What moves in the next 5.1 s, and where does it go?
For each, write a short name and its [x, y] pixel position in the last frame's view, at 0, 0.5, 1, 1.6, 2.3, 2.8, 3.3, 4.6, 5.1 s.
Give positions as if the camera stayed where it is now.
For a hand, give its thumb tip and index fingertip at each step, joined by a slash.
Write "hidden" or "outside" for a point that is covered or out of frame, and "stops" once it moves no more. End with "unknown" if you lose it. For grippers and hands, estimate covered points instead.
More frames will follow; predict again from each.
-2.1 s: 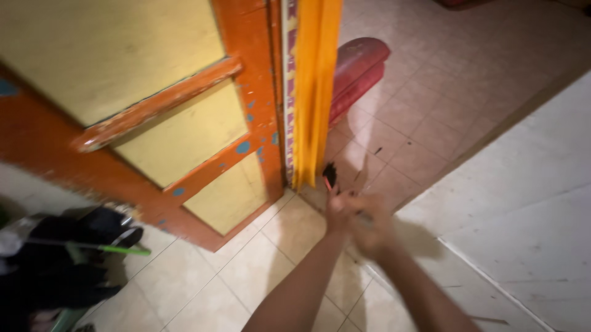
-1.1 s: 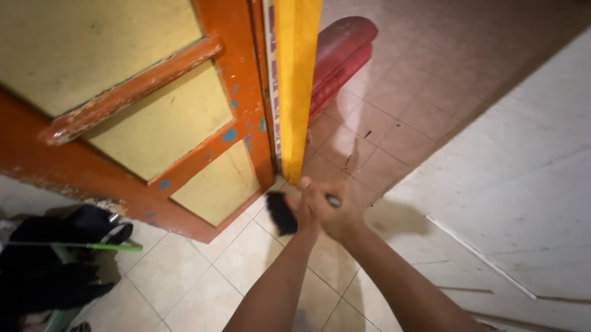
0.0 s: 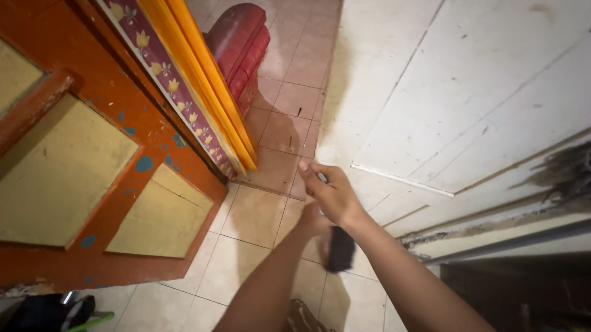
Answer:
pink broom with black bristles: [328, 226] [310, 211] [364, 314] [312, 248] [276, 242] [234, 141] [309, 155] [396, 95] [396, 95]
gray string mop with orange head: [508, 243] [508, 243] [508, 243] [508, 243] [508, 243] [508, 243] [508, 243] [508, 243] outside
left hand: [341, 212]/[342, 205] [337, 209]/[343, 199] [389, 296]/[387, 284] [328, 243]/[333, 242] [311, 226]/[319, 225] [261, 151]/[270, 140] [338, 167]/[343, 174] [414, 143]/[401, 144] [483, 163]/[476, 164]
right hand: [303, 164]/[310, 190] [381, 183]/[379, 219] [396, 228]/[382, 275] [349, 241]/[332, 269] [266, 161]/[263, 189] [254, 129]/[244, 147] [372, 69]/[372, 88] [461, 122]/[472, 129] [530, 160]/[533, 170]

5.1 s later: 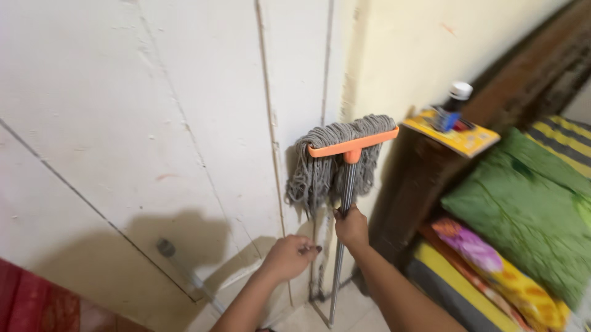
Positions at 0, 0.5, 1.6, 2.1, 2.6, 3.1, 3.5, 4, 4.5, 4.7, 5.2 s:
gray string mop with orange head: [344, 221] [458, 304] hidden hidden hidden hidden hidden hidden hidden hidden hidden
left hand: [317, 251]/[314, 250] outside/[439, 320] unknown
right hand: [336, 210]/[343, 213] [456, 284]/[467, 282] unknown

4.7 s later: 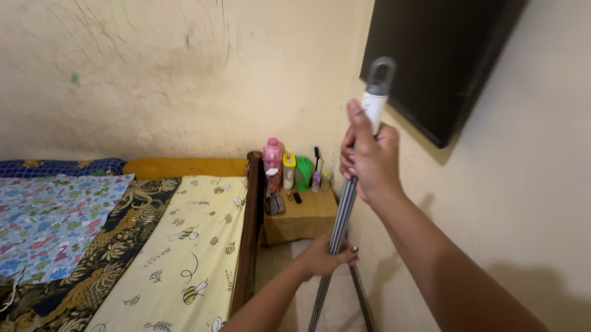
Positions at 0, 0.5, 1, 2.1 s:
gray string mop with orange head: [332, 254] [299, 185] [299, 184] [290, 174]
left hand: [355, 252]/[350, 257] [322, 187]/[319, 187] [316, 197]/[319, 196] [307, 190]/[305, 191]
right hand: [353, 104]/[352, 144] [303, 138]/[305, 146] [316, 155]/[321, 164] [306, 149]/[309, 155]

